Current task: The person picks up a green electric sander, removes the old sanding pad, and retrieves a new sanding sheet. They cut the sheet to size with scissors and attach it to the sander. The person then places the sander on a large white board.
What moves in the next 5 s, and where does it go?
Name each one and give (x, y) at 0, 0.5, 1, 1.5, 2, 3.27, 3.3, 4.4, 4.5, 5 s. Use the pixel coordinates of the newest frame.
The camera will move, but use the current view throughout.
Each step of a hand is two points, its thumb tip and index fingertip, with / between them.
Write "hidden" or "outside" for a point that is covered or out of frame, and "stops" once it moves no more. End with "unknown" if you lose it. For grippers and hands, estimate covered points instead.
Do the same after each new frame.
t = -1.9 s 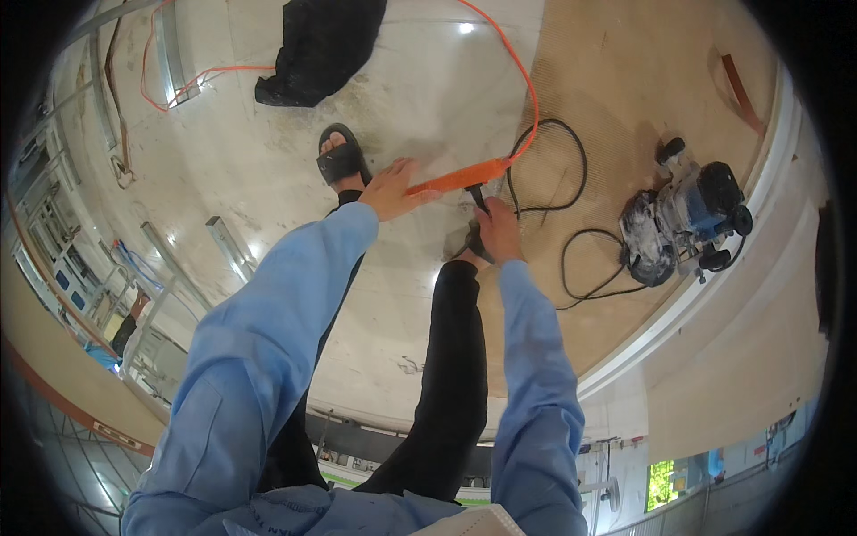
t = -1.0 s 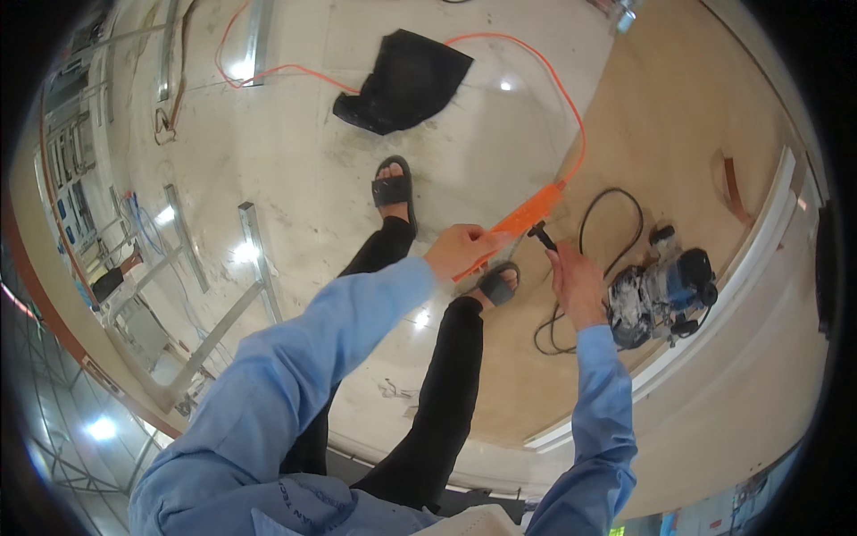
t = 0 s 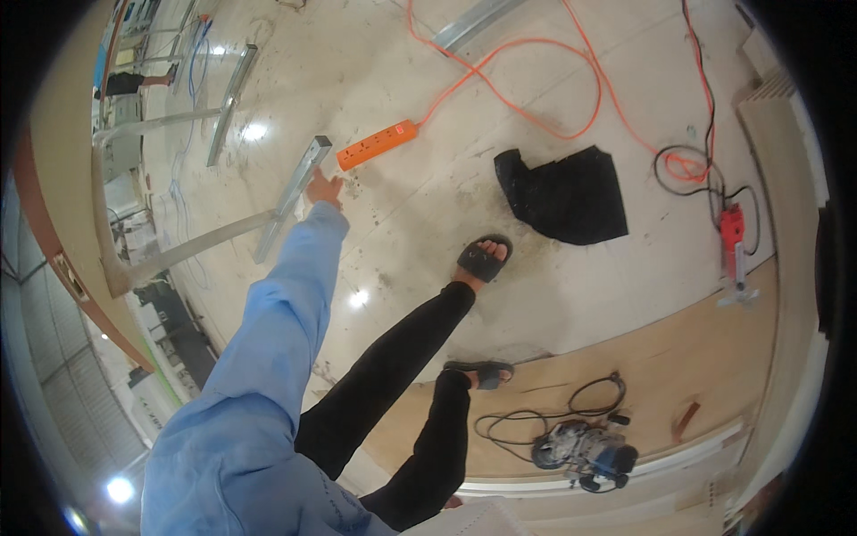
green electric sander: hidden hidden hidden hidden (61, 85) (47, 156) stops
left hand: (316, 169)/(325, 171) (406, 348)/(408, 347) (310, 342)/(335, 333) (99, 292)/(106, 276) (96, 347)/(97, 333) (76, 245)/(91, 231) (78, 246)/(93, 233) (83, 220)/(90, 205) (83, 223)/(90, 211) (57, 203)/(76, 185)
right hand: (483, 469)/(472, 467) (572, 411)/(566, 400) (624, 410)/(621, 388) unknown

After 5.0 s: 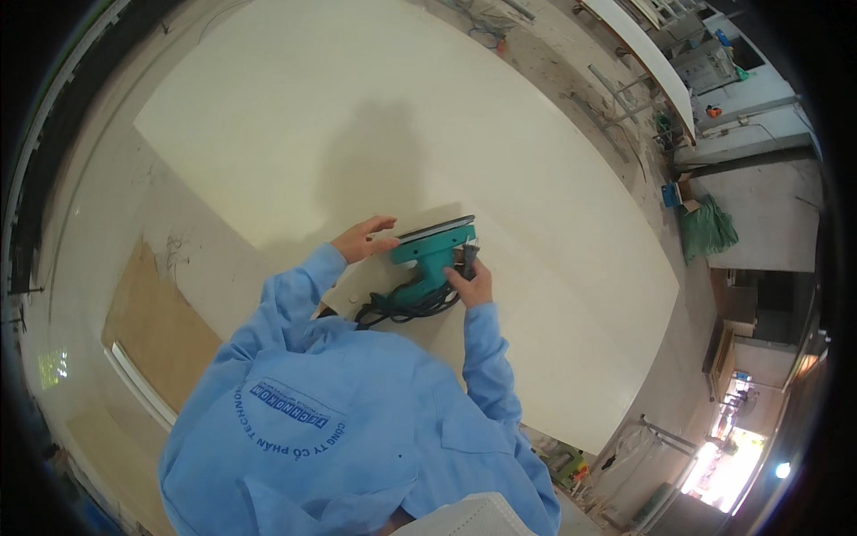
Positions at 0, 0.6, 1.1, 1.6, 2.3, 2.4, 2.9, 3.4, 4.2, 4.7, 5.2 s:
green electric sander: (433, 264) (401, 271) (408, 290) (406, 300) (403, 295) (402, 292) (401, 289) (405, 294) (412, 281) (442, 302) (419, 309)
left hand: (393, 243)/(394, 219) (406, 258)/(424, 223) (404, 294)/(431, 238) (407, 301)/(438, 248) (405, 274)/(432, 234) (406, 269)/(436, 238) (403, 257)/(432, 236) (410, 276)/(429, 232) (434, 209)/(428, 206) (430, 299)/(456, 230) (426, 298)/(420, 264)
right hand: (445, 269)/(455, 257) (396, 311)/(405, 286) (443, 250)/(436, 256) (438, 254)/(439, 272) (451, 273)/(458, 257) (419, 300)/(424, 274) (398, 315)/(422, 272) (441, 261)/(452, 238) (444, 250)/(463, 229) (487, 262)/(457, 250) (506, 273)/(503, 263)

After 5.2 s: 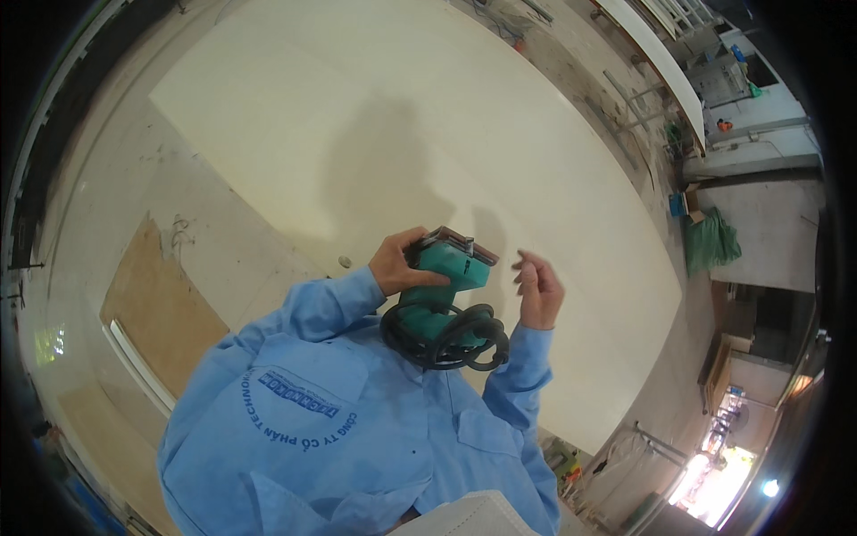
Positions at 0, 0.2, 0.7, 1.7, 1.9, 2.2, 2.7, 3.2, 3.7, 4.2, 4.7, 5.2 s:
green electric sander: (442, 292) (445, 304) (444, 308) (444, 310) (436, 309) (434, 308) (427, 309) (425, 306) (421, 304) (427, 296) stops
left hand: (445, 284)/(440, 249) (455, 296)/(449, 262) (446, 300)/(443, 262) (452, 289)/(441, 264) (434, 258)/(433, 261) (430, 256)/(426, 260) (430, 294)/(456, 248) (429, 292)/(461, 250) (435, 280)/(458, 251) (452, 238)/(461, 251) stops
right hand: (524, 264)/(521, 255) (489, 265)/(492, 252) (503, 276)/(505, 274) (467, 304)/(483, 249) (451, 296)/(486, 245) (465, 294)/(454, 266) (449, 295)/(446, 272) (437, 317)/(438, 276) (433, 301)/(434, 272) (461, 277)/(477, 262) (468, 260)/(466, 250) (464, 257)/(454, 237)

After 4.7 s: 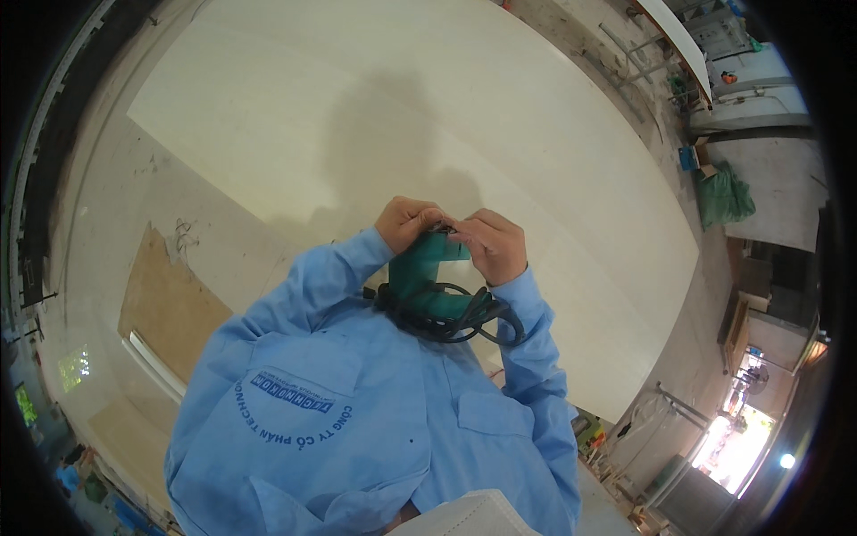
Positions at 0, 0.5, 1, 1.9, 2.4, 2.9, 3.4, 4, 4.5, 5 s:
green electric sander: (422, 275) (423, 277) (421, 274) (411, 271) (414, 270) (411, 276) (386, 278) (378, 285) (384, 285) (411, 278)
left hand: (440, 213)/(449, 223) (441, 217)/(452, 224) (440, 217)/(450, 222) (405, 213)/(423, 219) (400, 220)/(421, 223) (406, 239)/(409, 225) (367, 242)/(376, 225) (354, 254)/(358, 241) (360, 255)/(365, 233) (408, 235)/(421, 227)
right hand: (461, 234)/(457, 224) (455, 231)/(445, 209) (448, 233)/(449, 210) (461, 224)/(444, 218) (463, 233)/(443, 217) (448, 237)/(437, 220) (398, 236)/(390, 215) (372, 246)/(363, 230) (388, 245)/(374, 227) (443, 245)/(437, 240)

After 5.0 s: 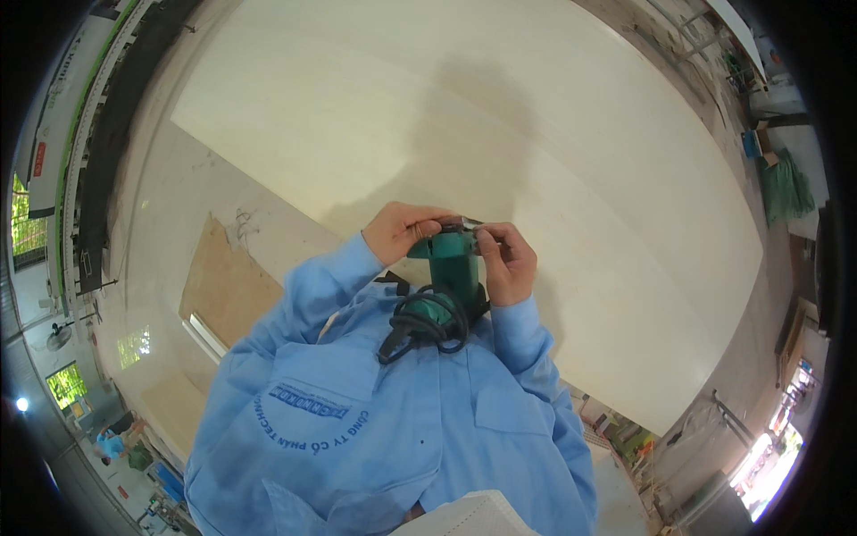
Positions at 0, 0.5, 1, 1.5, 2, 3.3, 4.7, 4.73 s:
green electric sander: (447, 272) (449, 270) (445, 267) (445, 260) (423, 264) (419, 245) (433, 305) (436, 295)
left hand: (442, 226)/(457, 217) (444, 224)/(459, 215) (442, 223)/(458, 215) (420, 219)/(437, 210) (377, 235)/(393, 220) (347, 204)/(388, 205) (379, 235)/(424, 241) (380, 232)/(424, 238)
right hand: (482, 237)/(478, 231) (484, 234)/(484, 217) (472, 241)/(471, 235) (505, 228)/(500, 220) (480, 226)/(471, 228) (488, 212)/(472, 207) (531, 279)/(511, 286) (531, 278)/(511, 282)

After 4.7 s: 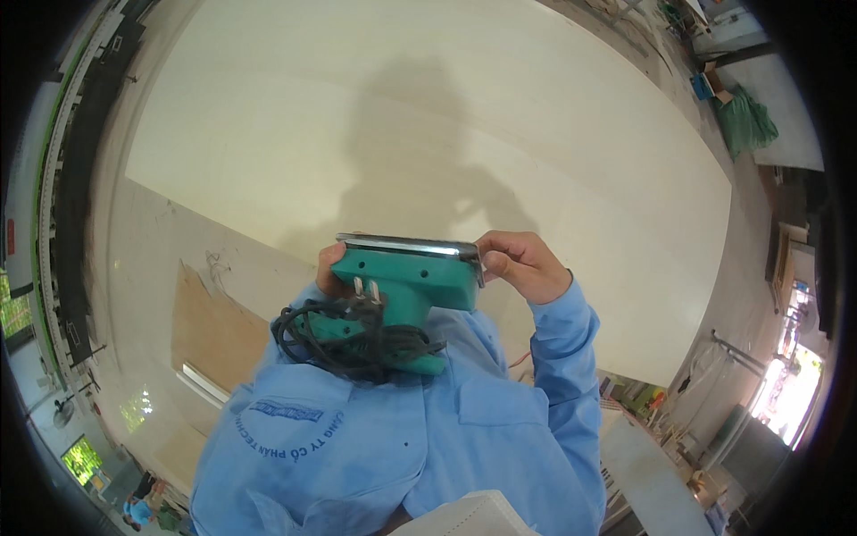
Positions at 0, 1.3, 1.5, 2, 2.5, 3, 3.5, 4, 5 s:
green electric sander: (399, 296) (397, 303) (392, 303) (379, 298) (371, 291) (363, 253) (367, 244) (372, 246) (383, 261)
left hand: (336, 246)/(380, 243) (334, 251)/(370, 247) (327, 256)/(366, 252) (303, 255)/(349, 241) (315, 247)/(334, 230) (327, 240)/(335, 227) (344, 245)/(359, 238) (378, 261)/(378, 244) (407, 284)/(404, 252)
right hand: (485, 260)/(469, 269) (480, 275)/(474, 257) (486, 272)/(470, 254) (494, 263)/(465, 253) (479, 266)/(444, 250) (471, 227)/(426, 214) (455, 213)/(419, 200) (500, 220)/(428, 206) (454, 272)/(464, 225)

